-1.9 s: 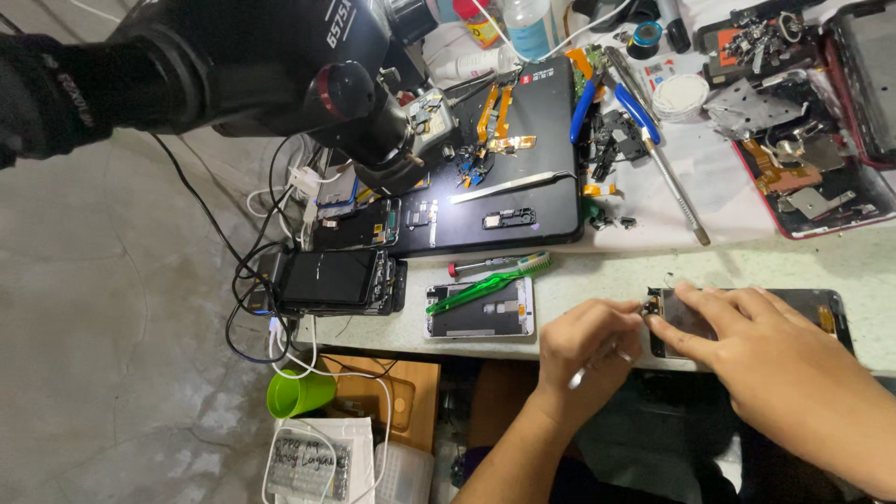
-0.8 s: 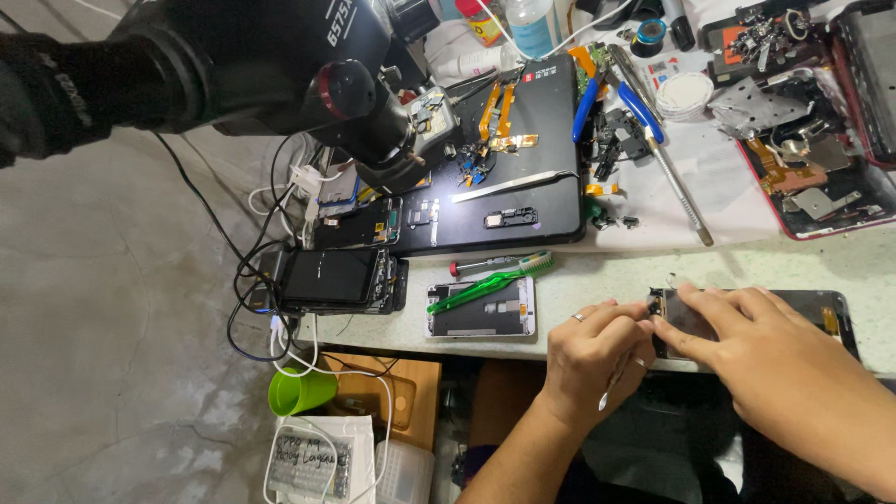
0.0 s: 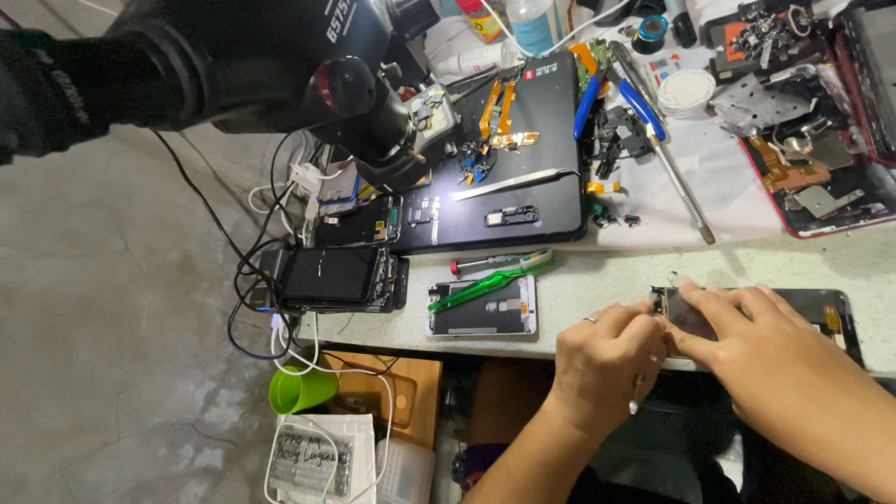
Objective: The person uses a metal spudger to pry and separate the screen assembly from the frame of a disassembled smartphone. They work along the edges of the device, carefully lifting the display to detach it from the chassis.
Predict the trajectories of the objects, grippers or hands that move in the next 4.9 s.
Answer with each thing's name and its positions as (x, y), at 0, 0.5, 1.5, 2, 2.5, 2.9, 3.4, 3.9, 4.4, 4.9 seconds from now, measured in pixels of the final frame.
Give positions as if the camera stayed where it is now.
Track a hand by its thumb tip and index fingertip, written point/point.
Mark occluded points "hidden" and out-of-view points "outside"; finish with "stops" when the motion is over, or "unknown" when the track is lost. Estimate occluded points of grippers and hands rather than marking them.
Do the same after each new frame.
metal spudger: (643, 372) (660, 382) (627, 370) (620, 369) (621, 365) (627, 370) (617, 357) (618, 352) (608, 357) (601, 338)
left hand: (658, 348)/(659, 331) (673, 345)/(672, 336) (654, 338)/(658, 323) (649, 340)/(649, 331) (650, 328)/(644, 331) (655, 337)/(655, 326) (644, 325)/(642, 315) (647, 313)/(640, 316) (640, 325)/(633, 327) (643, 315)/(635, 312)
right hand: (739, 365)/(675, 324) (724, 364)/(687, 330) (751, 362)/(667, 316) (752, 366)/(659, 321) (754, 371)/(663, 322) (741, 367)/(668, 326) (743, 352)/(660, 322) stops

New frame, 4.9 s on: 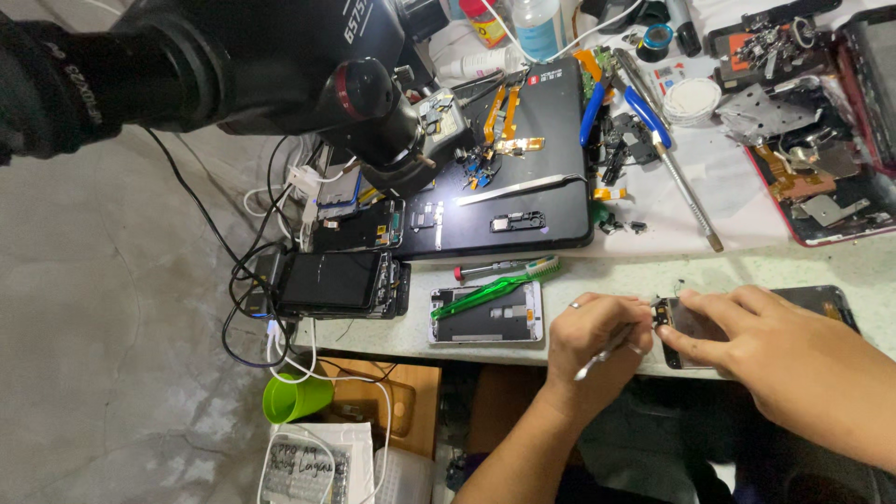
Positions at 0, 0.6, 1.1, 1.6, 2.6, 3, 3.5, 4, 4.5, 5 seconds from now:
metal spudger: (609, 349) (622, 370) (625, 370) (600, 345) (571, 341) (591, 350) (613, 369) (614, 371) (623, 367) (606, 371)
left hand: (651, 325)/(643, 322) (653, 336)/(648, 336) (653, 331)/(644, 338) (632, 319)/(626, 314) (618, 329)/(607, 331) (632, 339)/(620, 332) (642, 347)/(639, 342) (647, 342)/(638, 344) (650, 347)/(639, 345) (638, 348)/(631, 347)
right hand: (749, 368)/(660, 332) (739, 366)/(655, 330) (740, 367)/(662, 334) (742, 371)/(668, 347) (732, 328)/(724, 306) (713, 476)/(737, 451) (711, 390)/(670, 320) (711, 389)/(671, 323) stops

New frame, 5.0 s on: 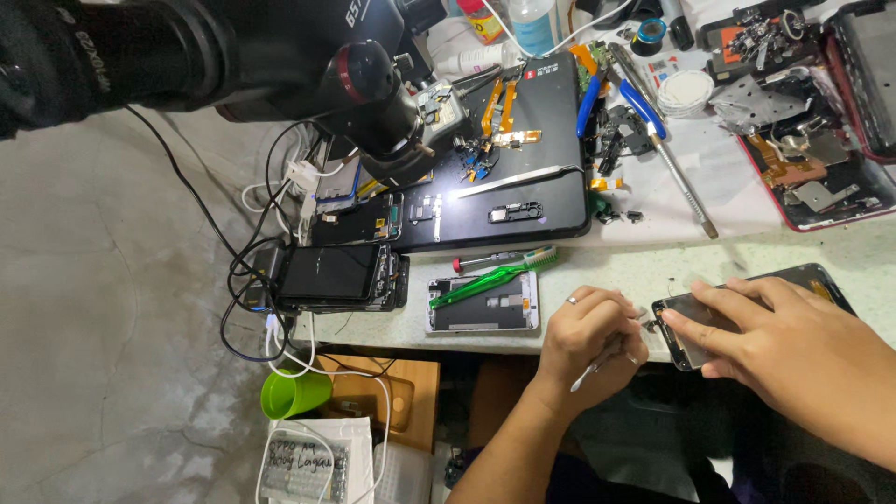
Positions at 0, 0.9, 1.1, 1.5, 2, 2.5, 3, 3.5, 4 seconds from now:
metal spudger: (605, 354) (593, 362) (599, 369) (606, 372) (613, 388) (622, 386) (616, 392) (620, 393) (628, 392)
phone screen assembly with orange flex cable: (752, 316) (724, 303) (727, 302) (729, 303) (723, 307) (725, 309) stops
left hand: (636, 331)/(629, 329) (628, 335)/(619, 338) (634, 342)/(624, 350) (642, 348)/(633, 350) (643, 358)/(644, 356) (653, 354)/(641, 359) (649, 360)/(642, 364) (651, 363)/(643, 368) (657, 356)/(647, 361)
right hand: (706, 371)/(664, 313) (750, 359)/(670, 334) (750, 360)/(675, 338) (745, 360)/(677, 341) (743, 371)/(684, 356) (742, 374)/(686, 357) (740, 376)/(682, 359) (748, 373)/(679, 359) (749, 379)/(679, 361)

